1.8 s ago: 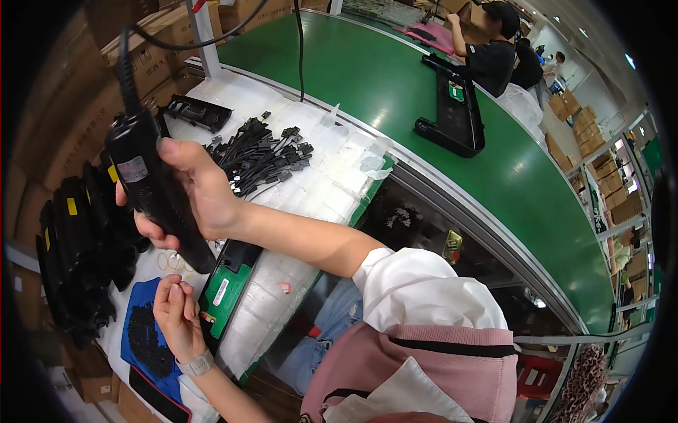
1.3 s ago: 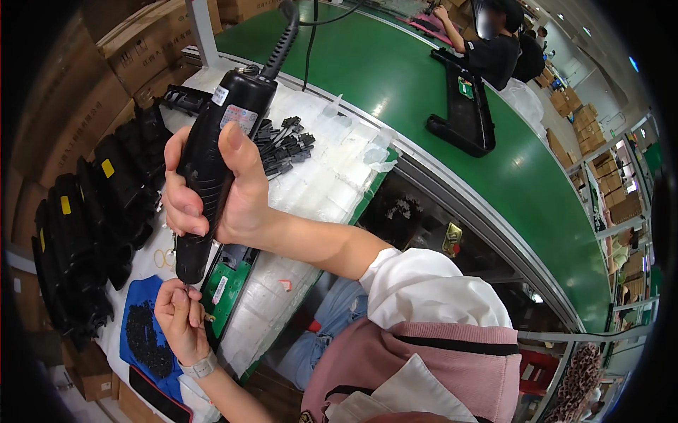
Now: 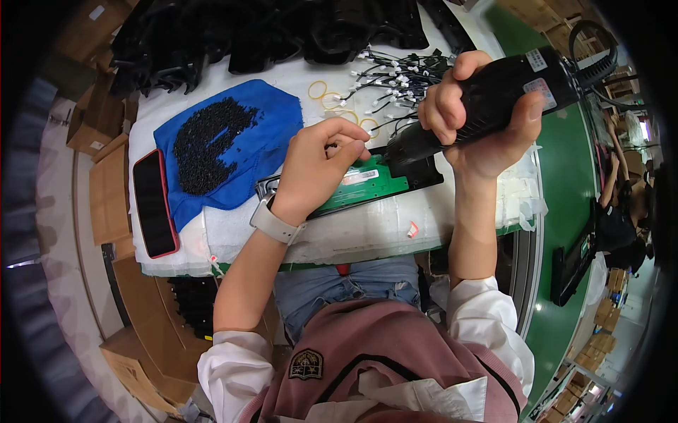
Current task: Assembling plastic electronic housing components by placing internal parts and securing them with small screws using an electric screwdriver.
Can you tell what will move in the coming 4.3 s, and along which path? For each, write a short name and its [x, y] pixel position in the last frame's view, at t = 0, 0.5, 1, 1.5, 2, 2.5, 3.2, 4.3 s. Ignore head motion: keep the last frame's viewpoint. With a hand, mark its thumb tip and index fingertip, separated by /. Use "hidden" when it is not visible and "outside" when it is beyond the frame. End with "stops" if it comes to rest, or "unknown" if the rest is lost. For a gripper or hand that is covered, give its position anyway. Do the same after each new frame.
black electric screwdriver: [485, 105] [458, 101] [514, 117] [515, 124] [503, 112] [467, 123] [431, 100] [497, 120]
left hand: [364, 144]/[366, 139] [359, 145]/[367, 149] [355, 138]/[355, 140] [359, 145]/[360, 143] [313, 102]/[326, 107] [306, 100]/[320, 99] [323, 109]/[332, 105] [362, 139]/[366, 133]
right hand: [557, 106]/[458, 66] [462, 106]/[404, 89] [584, 133]/[533, 84] [577, 137]/[530, 92] [581, 120]/[502, 70] [521, 146]/[408, 89] [442, 87]/[378, 77] [590, 141]/[545, 84]

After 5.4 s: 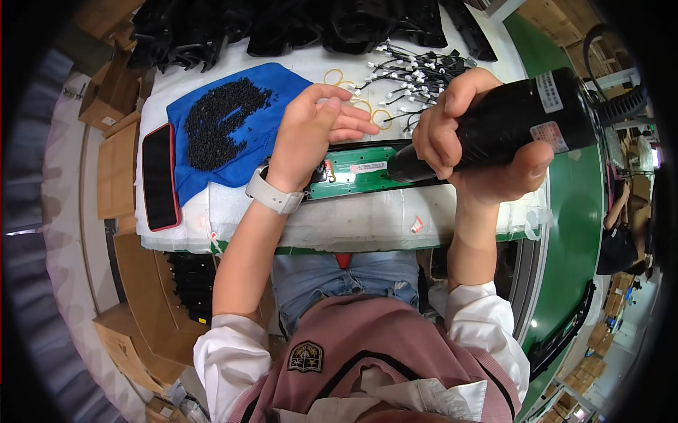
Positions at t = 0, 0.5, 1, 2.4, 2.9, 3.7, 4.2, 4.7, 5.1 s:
black electric screwdriver: [489, 130] [475, 142] [512, 137] [479, 149] [416, 175] [516, 127] [511, 132] [513, 134] [501, 136]
left hand: [336, 95]/[350, 95] [352, 115]/[361, 114] [374, 125]/[375, 124] [344, 96]/[354, 93] [350, 99]/[362, 107] [373, 120]/[374, 124] [378, 135]/[376, 136] [380, 135]/[379, 140] [385, 155]/[386, 156]
right hand: [564, 163]/[443, 98] [501, 188]/[421, 113] [610, 182]/[563, 101] [581, 204]/[479, 104] [482, 254]/[382, 140] [612, 170]/[572, 98] [612, 175]/[571, 99] [613, 179]/[574, 102] [606, 162]/[551, 95]

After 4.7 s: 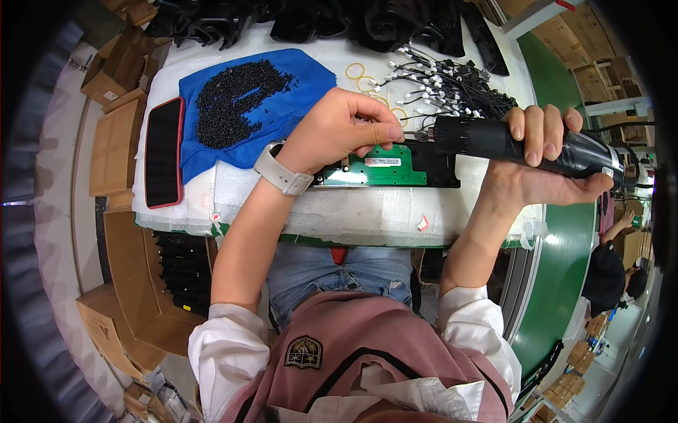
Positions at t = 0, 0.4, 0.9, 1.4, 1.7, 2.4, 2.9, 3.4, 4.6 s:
black electric screwdriver: [525, 144] [516, 144] [486, 180] [427, 223] [472, 179] [529, 151] [528, 152] [522, 193] [544, 163]
left hand: [400, 131]/[397, 137] [403, 151]/[402, 153] [376, 104]/[389, 105] [371, 103]/[374, 112] [379, 99]/[383, 110] [396, 128]/[400, 126] [399, 134]/[404, 135] [355, 89]/[364, 79] [376, 103]/[384, 99]
right hand: [611, 194]/[584, 121] [607, 177]/[565, 113] [563, 272]/[484, 157] [432, 299]/[392, 213] [546, 253]/[455, 155] [611, 208]/[579, 137] [611, 208]/[580, 136] [582, 275]/[538, 178] [615, 247]/[591, 147]

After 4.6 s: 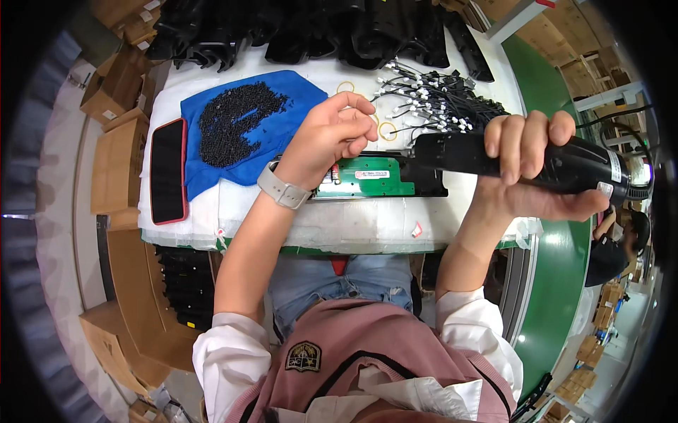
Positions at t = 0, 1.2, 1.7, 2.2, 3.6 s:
black electric screwdriver: [521, 161] [510, 152] [514, 179] [506, 180] [510, 145]
left hand: [367, 118]/[374, 114] [383, 148]/[389, 147] [376, 126]/[372, 133] [370, 127]/[371, 120] [382, 150]/[386, 143]
right hand: [602, 231]/[563, 140] [591, 158]/[547, 114] [572, 217]/[501, 147] [537, 215]/[478, 156] [599, 179]/[558, 107]

